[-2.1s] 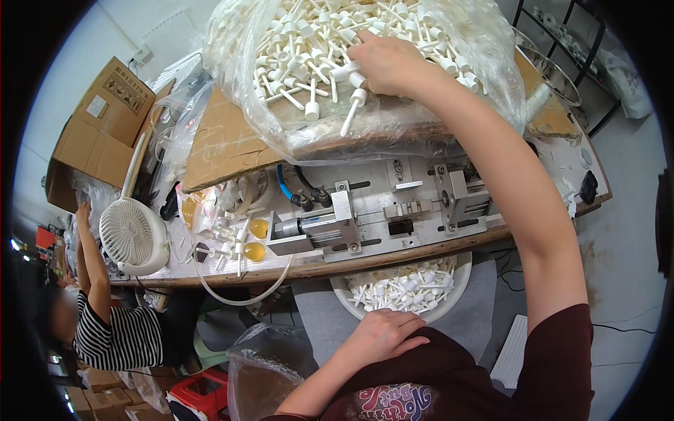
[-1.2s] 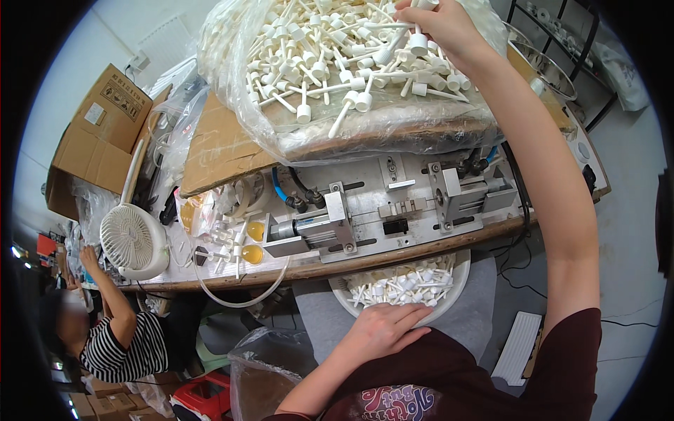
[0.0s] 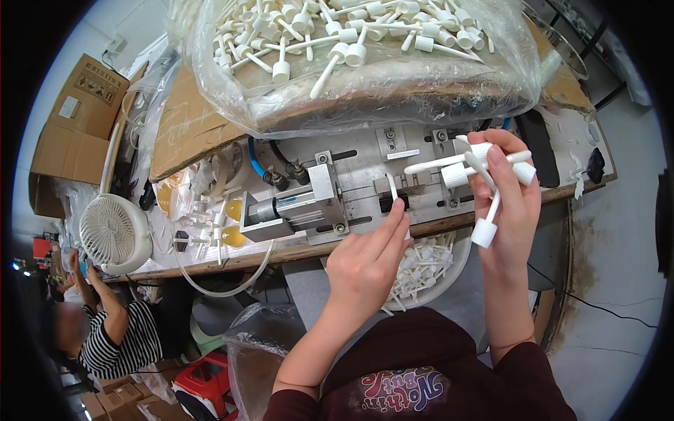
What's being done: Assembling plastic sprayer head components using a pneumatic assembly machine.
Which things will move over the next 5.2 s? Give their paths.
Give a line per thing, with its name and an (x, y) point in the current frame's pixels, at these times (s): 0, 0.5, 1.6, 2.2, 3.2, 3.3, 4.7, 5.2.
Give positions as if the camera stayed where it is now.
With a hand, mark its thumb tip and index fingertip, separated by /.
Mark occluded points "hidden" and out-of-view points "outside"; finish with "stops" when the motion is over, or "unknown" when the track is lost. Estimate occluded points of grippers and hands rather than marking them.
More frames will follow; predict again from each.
bunch of white plastic sprayer parts: (479, 177) (481, 193) (524, 189) (472, 242) (486, 244) (486, 245) (452, 293) (459, 252)
left hand: (404, 242)/(405, 219) (418, 249)/(419, 219) (400, 229)/(403, 209) (426, 250)/(418, 208) (392, 229)/(394, 214) (392, 229)/(394, 214) (404, 245)/(406, 218) (400, 262)/(409, 236)
right hand: (494, 148)/(485, 130) (493, 175)/(490, 156) (532, 195)/(541, 158) (457, 250)/(479, 224) (464, 233)/(471, 216) (464, 232)/(471, 218) (451, 285)/(450, 275) (433, 257)/(446, 225)

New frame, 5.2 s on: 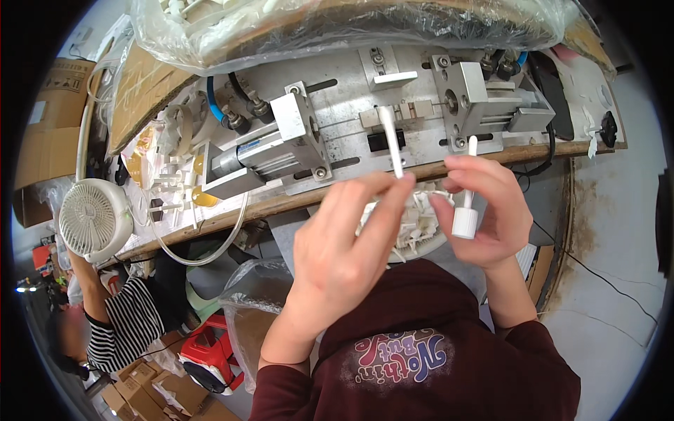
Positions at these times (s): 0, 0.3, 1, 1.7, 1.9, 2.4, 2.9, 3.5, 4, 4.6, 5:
bunch of white plastic sprayer parts: (465, 203) (484, 192) (403, 148) (390, 141) hidden hidden hidden hidden hidden hidden hidden
white plastic cap with stem: (393, 145) (381, 116) (395, 173) hidden hidden hidden hidden hidden hidden hidden hidden
round white basin of plastic parts: (409, 219) (409, 219) (409, 219) (409, 219) (390, 228) (394, 217) stops
left hand: (395, 215)/(405, 183) (386, 180)/(395, 154) (390, 232)/(396, 210) (373, 239)/(365, 214) (363, 249)/(347, 213) (393, 225)/(373, 181) (383, 213)/(359, 181) (394, 234)/(383, 202) (385, 228)/(373, 199) (378, 221)/(364, 195) (377, 221)/(365, 197)
right hand: (436, 209)/(452, 170) (446, 231)/(473, 179) (424, 186)/(420, 162) (430, 215)/(434, 187) (426, 249)/(426, 228) (401, 232)/(393, 196) (401, 218)/(393, 188) unknown

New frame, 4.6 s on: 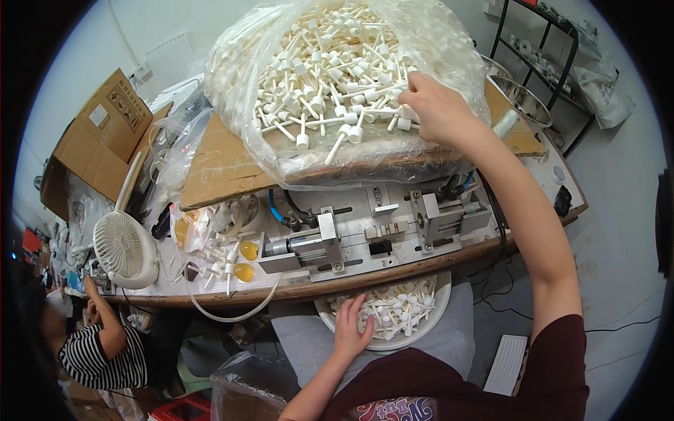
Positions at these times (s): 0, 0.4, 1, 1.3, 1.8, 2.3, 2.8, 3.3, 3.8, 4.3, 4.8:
bunch of white plastic sprayer parts: (409, 112) (392, 107) (410, 84) (415, 176) (421, 278) (440, 273) (443, 277) (437, 279) (461, 273) (434, 297) (462, 280)
white plastic cap with stem: hidden hidden hidden hidden (403, 274) (384, 234) (378, 234) (379, 247) hidden hidden hidden
left hand: (371, 318)/(361, 296) (371, 318)/(362, 296) (374, 319)/(368, 298) (387, 313)/(379, 293) (408, 313)/(409, 287) (383, 272)/(387, 254) (381, 272)/(384, 256) (405, 305)/(414, 282) (385, 273)/(385, 255) (422, 314)/(414, 278) (392, 276)/(387, 259)
right hand: (428, 120)/(407, 105) (407, 129)/(395, 115) (397, 88)/(404, 88) (406, 168)/(395, 177) (407, 273)/(401, 274) (431, 264)/(429, 265) (430, 270)/(431, 270) (424, 271)/(421, 277) (435, 268)/(429, 255) (423, 284)/(421, 259) (436, 272)/(445, 244)

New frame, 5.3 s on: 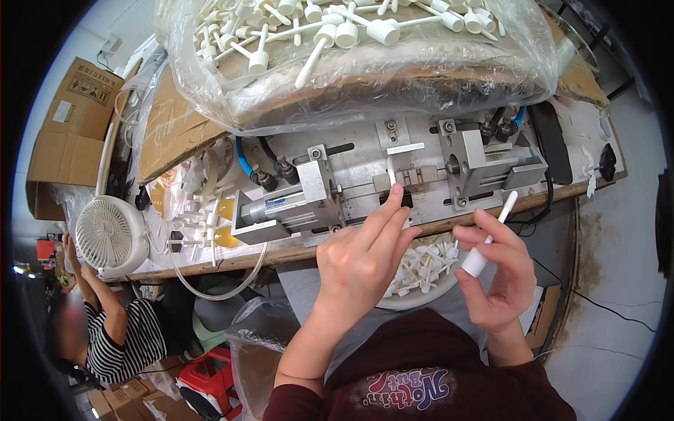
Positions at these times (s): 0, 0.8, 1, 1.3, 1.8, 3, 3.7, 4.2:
bunch of white plastic sprayer parts: (487, 242) (394, 178) (389, 165) (395, 234) hidden hidden hidden hidden
bunch of white plastic sprayer parts: hidden hidden hidden hidden hidden (347, 18) (391, 16) (403, 35)
left hand: (409, 232)/(400, 215) (417, 303)/(413, 285) (409, 302)/(403, 268) (353, 315)/(348, 297) (383, 323)/(384, 310) (390, 305)/(385, 279) stops
right hand: (448, 275)/(481, 234) (412, 233)/(404, 218) (415, 240)/(404, 204) (463, 274)/(472, 251) (419, 299)/(417, 292) (334, 46)/outside (371, 10)/outside (385, 37)/(394, 9)

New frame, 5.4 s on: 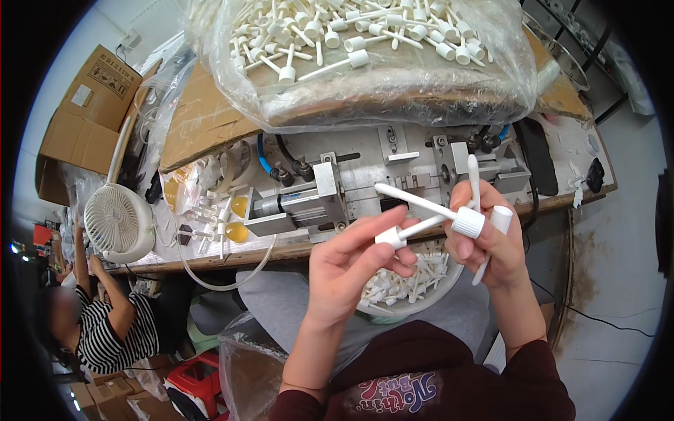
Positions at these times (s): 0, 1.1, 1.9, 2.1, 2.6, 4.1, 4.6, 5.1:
bunch of white plastic sprayer parts: (469, 219) (465, 246) (472, 255) (464, 258) (476, 244) (412, 204) (390, 178) (398, 223)
white plastic cap with stem: (405, 232) (395, 199) hidden hidden hidden hidden hidden hidden
white plastic cap with stem: (437, 208) (439, 225) (391, 186) (391, 187) hidden hidden hidden hidden
white plastic cap with stem: hidden hidden hidden (457, 253) (402, 223) (395, 235) hidden hidden
white plastic cap with stem: (339, 65) (339, 65) (339, 65) (339, 65) (339, 65) (339, 65) (355, 69) (378, 180)
left hand: (391, 260)/(388, 203) (431, 262)/(425, 229) (389, 236)/(399, 212) (394, 240)/(402, 215) (407, 267)/(411, 242) (347, 78)/(336, 58) (381, 73)/(358, 64) (374, 227)/(385, 192)
right hand: (483, 218)/(445, 195) (454, 253)/(450, 229) (454, 245)/(441, 243) (452, 247)/(438, 254) (457, 234)/(438, 250) (426, 244)/(422, 225) (409, 237)/(411, 228) (380, 42)/(385, 12)

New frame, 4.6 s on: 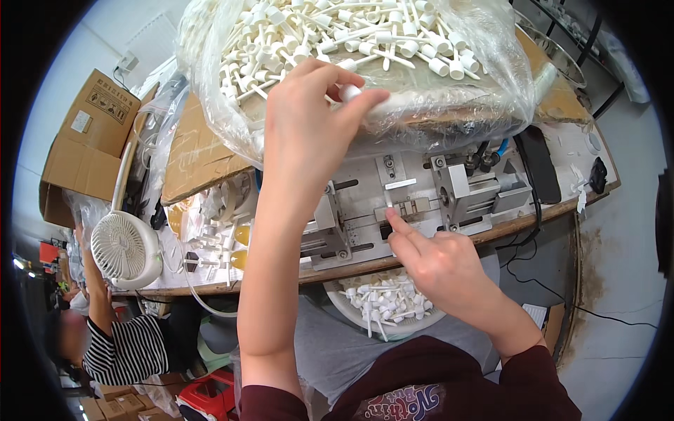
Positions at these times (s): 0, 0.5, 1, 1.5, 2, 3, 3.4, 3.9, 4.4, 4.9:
bunch of white plastic sprayer parts: (390, 203) (397, 251) hidden hidden hidden hidden hidden hidden hidden hidden
bunch of white plastic sprayer parts: hidden (369, 44) (352, 48) (368, 40) (436, 64) (465, 253) (446, 273) (476, 262) (472, 268) (470, 263)
white plastic cap with stem: (349, 94) (376, 209) (395, 212) (394, 205) (392, 211) hidden hidden hidden hidden hidden
white plastic cap with stem: hidden hidden hidden hidden hidden (393, 208) (395, 222) hidden hidden hidden
white plastic cap with stem: hidden hidden hidden hidden hidden hidden (424, 268) (391, 248) (391, 211) hidden
white plastic cap with stem: hidden hidden hidden hidden hidden hidden hidden (465, 267) (461, 271) (405, 257)
left hand: (375, 97)/(351, 88) (375, 255)/(383, 222) (400, 263)/(403, 238) (398, 258)/(400, 236) (406, 256)/(401, 223) (399, 257)/(399, 242) (416, 295)/(418, 260) (402, 283)/(396, 255) (398, 260)/(401, 235) (413, 290)/(409, 262)
right hand: (411, 259)/(412, 251) (372, 63)/(375, 29) (380, 69)/(369, 50) (383, 58)/(377, 39) (416, 93)/(415, 64) (441, 261)/(445, 237) (443, 274)/(445, 254) (461, 240)/(464, 221) (457, 257)/(468, 234) (452, 249)/(452, 227)

